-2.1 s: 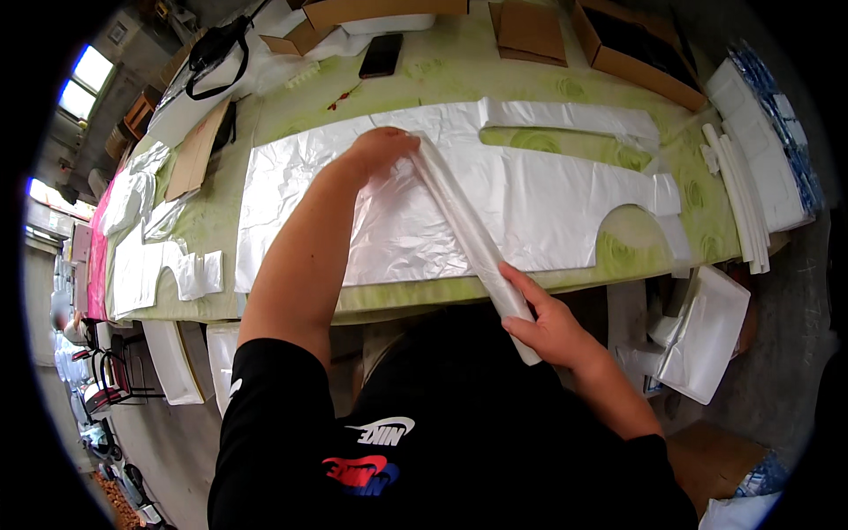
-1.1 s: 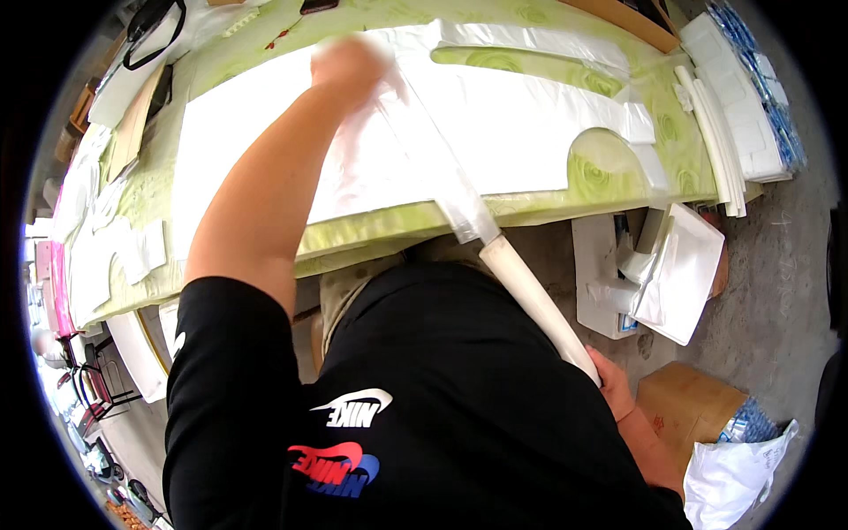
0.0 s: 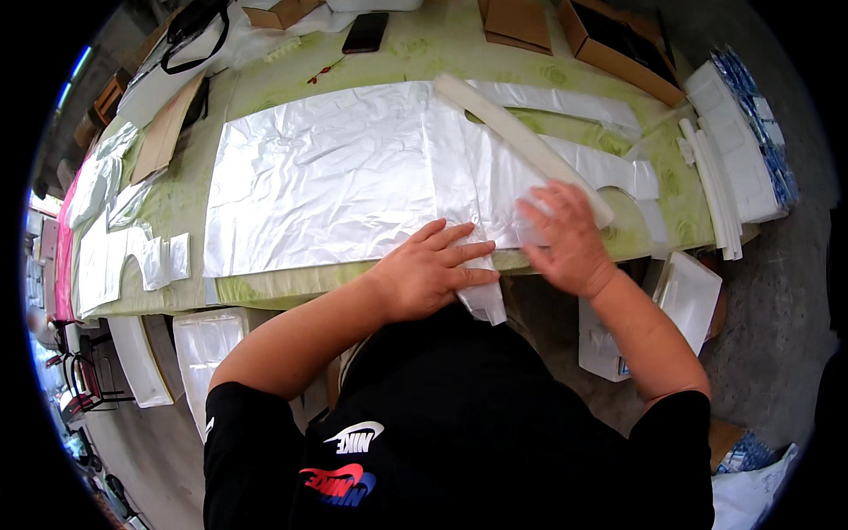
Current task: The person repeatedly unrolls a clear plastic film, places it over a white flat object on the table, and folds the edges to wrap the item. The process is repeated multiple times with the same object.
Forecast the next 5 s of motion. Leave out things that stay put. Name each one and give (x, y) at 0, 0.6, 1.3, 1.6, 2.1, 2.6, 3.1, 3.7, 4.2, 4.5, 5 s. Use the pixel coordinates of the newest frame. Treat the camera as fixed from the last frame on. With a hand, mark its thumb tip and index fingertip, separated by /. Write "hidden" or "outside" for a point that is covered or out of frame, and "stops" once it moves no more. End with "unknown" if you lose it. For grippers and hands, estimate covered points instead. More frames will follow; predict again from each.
thin white plastic apron: (456, 205) (463, 205) (456, 190) (463, 204) (472, 247) (468, 221) (467, 220) (430, 269) (397, 294) (329, 280) (177, 251)
left hand: (451, 293)/(496, 269) (453, 254)/(459, 211) (478, 238)/(462, 174) (468, 257)/(464, 195) (440, 263)/(462, 241) (438, 239)/(436, 230) (475, 261)/(470, 202) (431, 285)/(437, 279) (377, 271)/(391, 265) (335, 287)/(329, 272) (176, 261)/(175, 242)
right hand: (534, 245)/(523, 204) (486, 228)/(480, 220) (469, 198)/(479, 204) (475, 246)/(490, 246) (497, 272)/(486, 249) (479, 229)/(492, 232) (480, 220)/(482, 194) (454, 272)/(445, 231) (419, 280)/(415, 251) (389, 288)/(380, 256) (394, 287)/(386, 274)

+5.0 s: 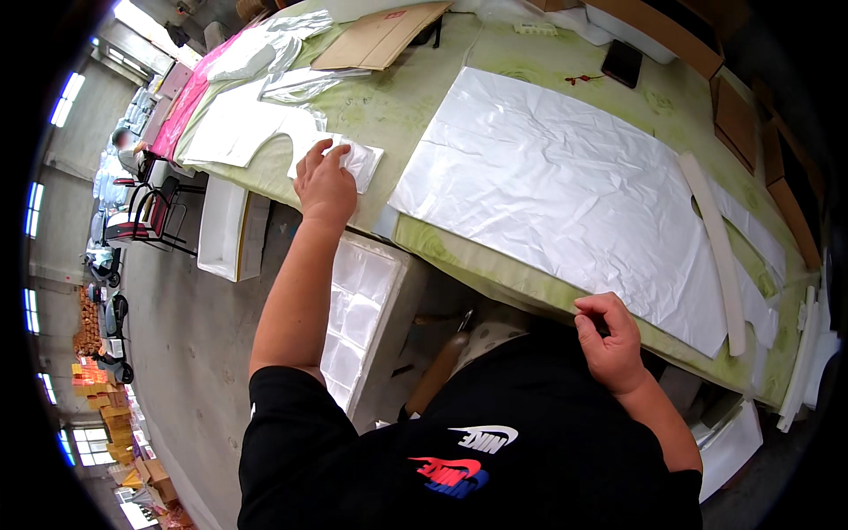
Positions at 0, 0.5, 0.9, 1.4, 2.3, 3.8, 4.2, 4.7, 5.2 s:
cream rolling tube: (719, 249) (719, 249) (716, 245) (665, 266) (642, 266) (642, 266) (642, 266) (643, 261) (642, 258)
thin white plastic apron: (596, 201) (596, 201) (596, 201) (596, 201) (597, 229) (610, 236) (591, 212) (593, 210) (597, 207)
left hand: (340, 170)/(347, 151) (366, 173)/(364, 153) (431, 180)/(437, 160) (679, 295)/(696, 278) (692, 318)/(693, 311) (688, 195)/(682, 182) (578, 179)/(595, 156) (622, 280)/(646, 230) (648, 265)/(670, 246)
right hand: (579, 321)/(580, 307) (585, 324)/(587, 314) (711, 323)/(725, 292) (652, 330)/(668, 306) (672, 374)/(682, 367) (736, 304)/(754, 290) (737, 316)/(749, 304) (663, 333)/(675, 309) (611, 338)/(622, 312)

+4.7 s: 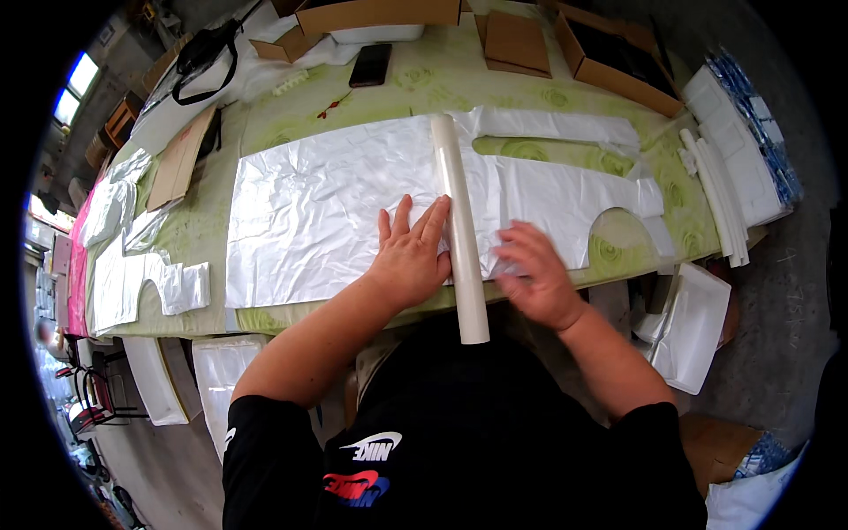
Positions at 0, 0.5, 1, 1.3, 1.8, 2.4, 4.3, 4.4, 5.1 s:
cream rolling tube: (461, 225) (447, 225) (396, 232) (400, 231) (398, 232) (397, 235) (310, 239) (309, 238) (240, 237)
thin white plastic apron: (413, 205) (404, 204) (414, 205) (422, 203) (403, 203) (357, 213) (301, 221) (300, 222) (246, 221)
left hand: (442, 255)/(439, 199) (453, 229)/(464, 199) (406, 263)/(402, 226) (400, 266)/(396, 226) (402, 266)/(395, 227) (387, 267)/(383, 245) (324, 225)/(325, 206) (322, 228)/(322, 206) (269, 229)/(232, 208)
right hand: (505, 278)/(501, 250) (445, 314)/(434, 288) (423, 184)/(430, 156) (568, 132)/(592, 128) (433, 180)/(431, 153) (362, 260)/(357, 232) (301, 296)/(295, 283) (302, 299)/(294, 286) (373, 340)/(359, 335)

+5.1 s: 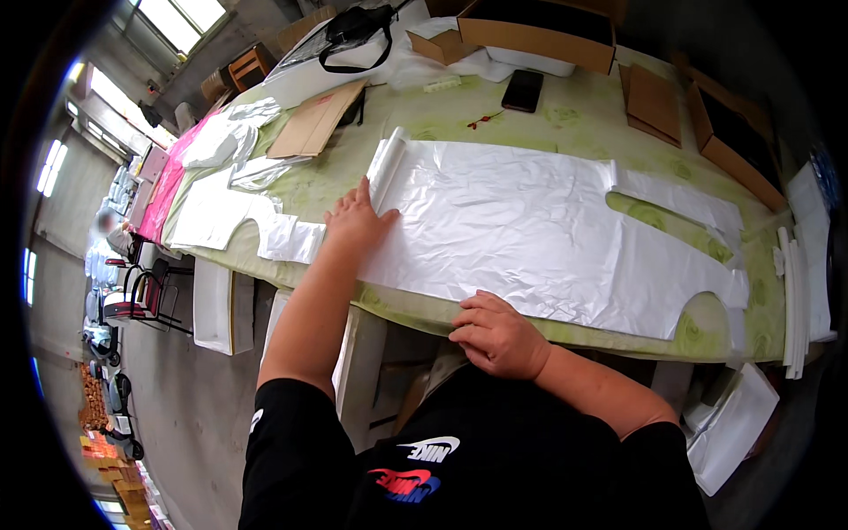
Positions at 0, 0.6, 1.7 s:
cream rolling tube: (363, 212) (456, 231) (545, 270)
thin white plastic apron: (370, 199) (452, 213) (541, 259)
left hand: (395, 214)/(362, 183) (459, 191)/(456, 190) (536, 172)/(520, 157)
right hand: (467, 348)/(457, 339) (474, 333)/(482, 266) (557, 360)/(564, 296)

